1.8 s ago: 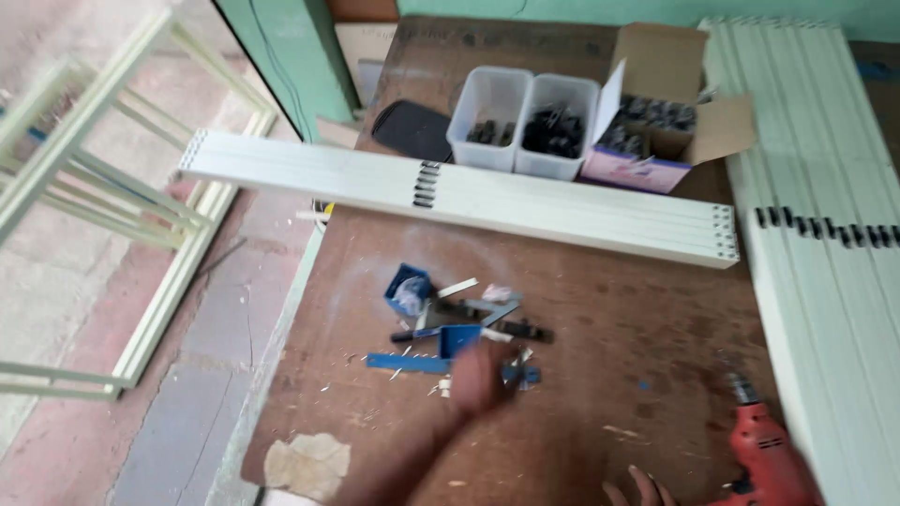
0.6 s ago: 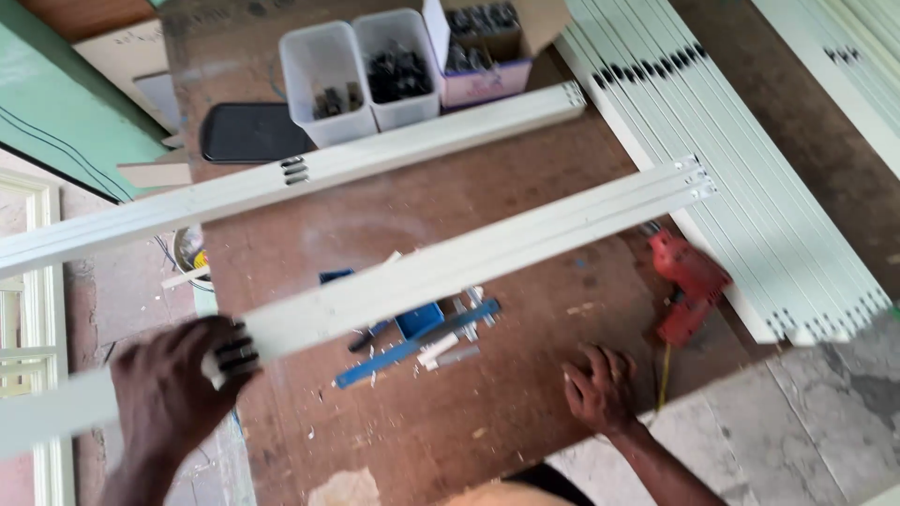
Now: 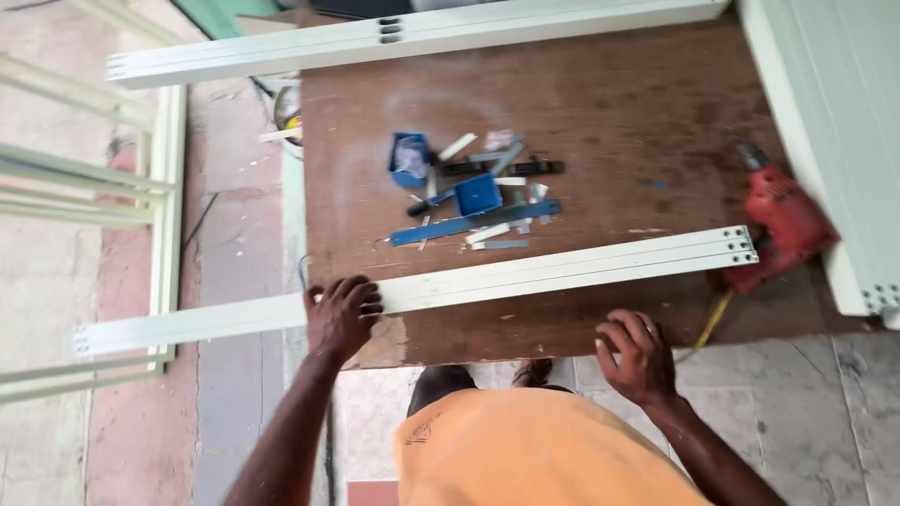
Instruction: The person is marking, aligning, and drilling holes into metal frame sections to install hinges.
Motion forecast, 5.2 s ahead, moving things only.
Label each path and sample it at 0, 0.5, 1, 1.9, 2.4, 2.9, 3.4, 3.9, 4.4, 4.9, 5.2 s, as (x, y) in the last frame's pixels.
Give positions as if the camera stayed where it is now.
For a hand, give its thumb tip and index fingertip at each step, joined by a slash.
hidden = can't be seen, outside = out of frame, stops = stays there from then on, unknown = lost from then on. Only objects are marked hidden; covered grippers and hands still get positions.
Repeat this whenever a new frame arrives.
bunch of three white metal frame sections: (401, 294) (372, 309) (355, 301) (344, 299) (348, 301) (365, 295) (360, 293) (350, 294) stops
blue hacksaw blade: (474, 222) (474, 222) (461, 241) (459, 296) (467, 286) (464, 321) (466, 319) (463, 320) (475, 325) (403, 314) (443, 284)
left hand: (368, 318)/(364, 290) (378, 327)/(378, 296) (344, 324)/(333, 278) (350, 325)/(339, 274) (356, 303)/(352, 275) (368, 279)/(369, 270) (377, 302)/(377, 293) (341, 298)/(341, 275) (351, 320)/(341, 276) (350, 321)/(342, 277) (351, 308)/(347, 274)
right hand: (588, 343)/(590, 331) (495, 276)/(499, 272) (432, 259)/(430, 241) (385, 293)/(414, 294) (396, 257)/(425, 255) (412, 285)/(436, 283) (413, 284)/(438, 282) (412, 286)/(438, 286) (401, 306)/(434, 307) (355, 281)/(388, 277) (396, 246)/(423, 256)

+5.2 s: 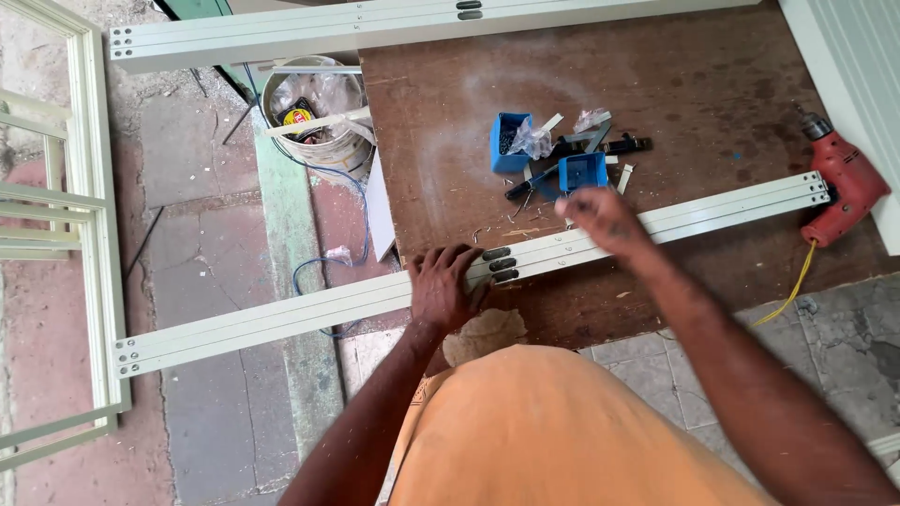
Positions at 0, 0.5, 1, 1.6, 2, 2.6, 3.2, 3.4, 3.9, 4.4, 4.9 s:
bunch of three white metal frame sections: (485, 268) (492, 266) (490, 266) (486, 266) (483, 263) (478, 270) (466, 277) (464, 278) (460, 278) (473, 266) (499, 253)
blue hacksaw blade: (619, 242) (600, 267) (592, 266) (610, 299) (595, 302) (589, 293) (607, 214) (605, 202) (614, 219) (616, 208) (680, 136)
left hand: (491, 286)/(479, 249) (504, 262)/(500, 258) (478, 291)/(462, 242) (481, 259)/(451, 211) (483, 274)/(457, 220) (482, 319)/(453, 237) (473, 323)/(447, 250) (474, 322)/(445, 249) (470, 324)/(443, 251) (467, 318)/(441, 246) (458, 313)/(438, 237)
right hand: (560, 209)/(573, 220) (563, 240)/(570, 252) (553, 242)/(562, 256) (536, 275)/(553, 279) (539, 284)/(554, 290) (537, 273)/(554, 287) (520, 236)/(530, 231) (516, 234)/(534, 229) (516, 236)/(536, 234) (586, 230)/(577, 213) (605, 296)/(612, 289)

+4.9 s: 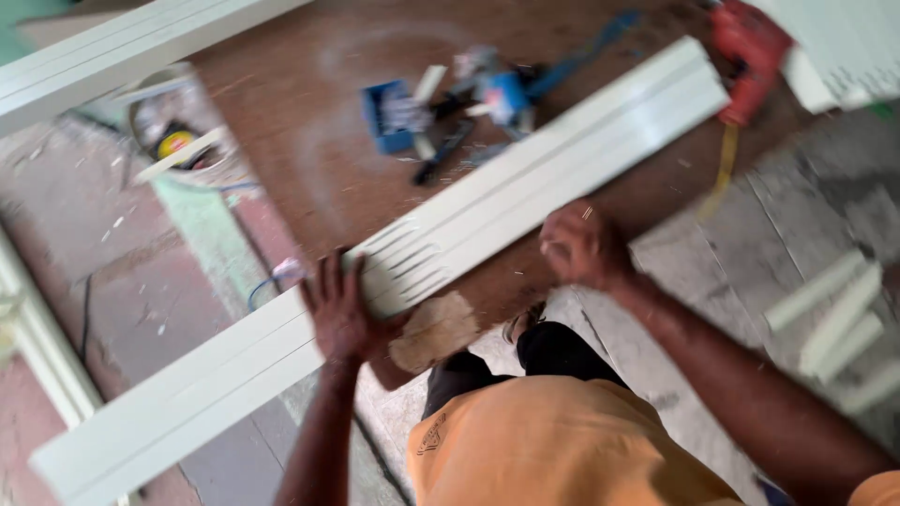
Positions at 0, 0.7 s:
bunch of three white metal frame sections: (411, 260) (643, 140)
left hand: (412, 318)/(360, 255) (717, 291)/(715, 273)
right hand: (549, 243)/(552, 234) (701, 427)/(696, 428)

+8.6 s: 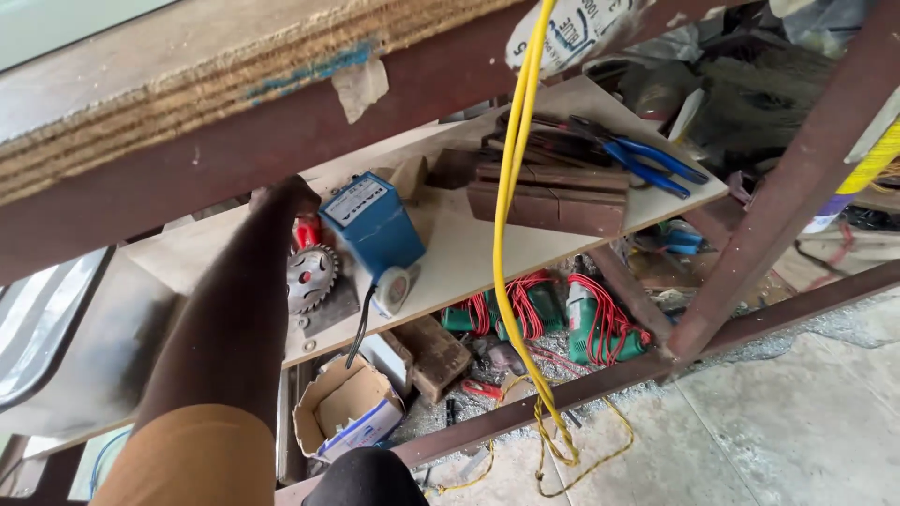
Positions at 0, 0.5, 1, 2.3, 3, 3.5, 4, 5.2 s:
wooden-handled hammer: hidden hidden hidden hidden outside outside outside (30, 488)
left hand: (385, 181)/(370, 167) (389, 196)/(387, 194) (303, 277)/(313, 270) outside unknown

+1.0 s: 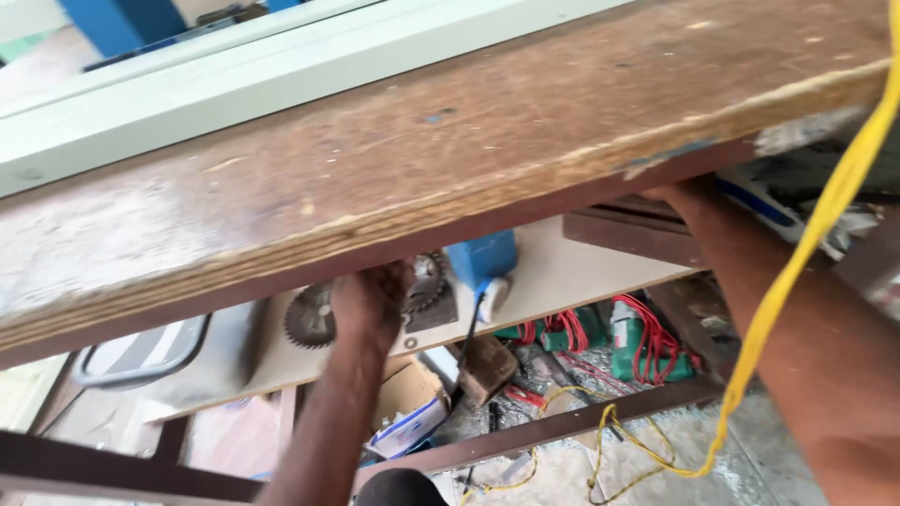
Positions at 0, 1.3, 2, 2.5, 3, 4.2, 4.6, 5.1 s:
wooden-handled hammer: hidden hidden outside outside (171, 404) (196, 417) stops
flat orange metal blade: hidden outside outside outside outside (94, 480) (101, 480) (94, 469)
left hand: (371, 252)/(379, 247) outside outside outside outside (90, 467)/(109, 460) stops

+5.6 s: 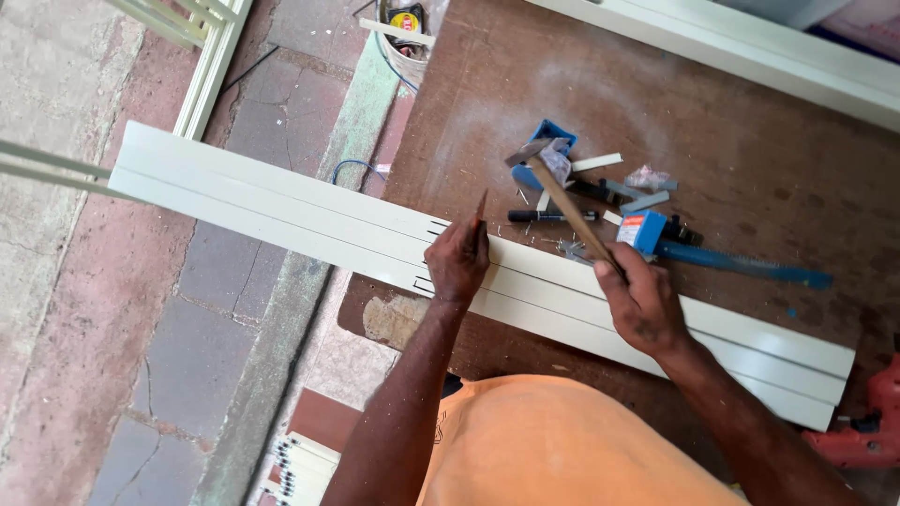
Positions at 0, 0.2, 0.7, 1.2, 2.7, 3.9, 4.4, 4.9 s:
wooden-handled hammer: (579, 225) (573, 221) (582, 215) (698, 131) (634, 166) (559, 239) (557, 242) (670, 247)
flat orange metal blade: (480, 216) (487, 216) (482, 219) (482, 215) (481, 220) (453, 222) (449, 217) (463, 227)
left hand: (484, 220)/(482, 219) (488, 222)/(484, 220) (486, 221)/(483, 214) (484, 222)/(480, 213) (483, 235)/(480, 237) (466, 230)/(466, 231) (454, 226)/(452, 228) (469, 228)/(469, 225)
right hand: (601, 260)/(594, 246) (608, 259)/(607, 232) (615, 257)/(615, 236) (652, 236)/(645, 217) (640, 248)/(634, 228) (581, 273)/(582, 264) (579, 276)/(580, 267) (670, 263)/(671, 248)

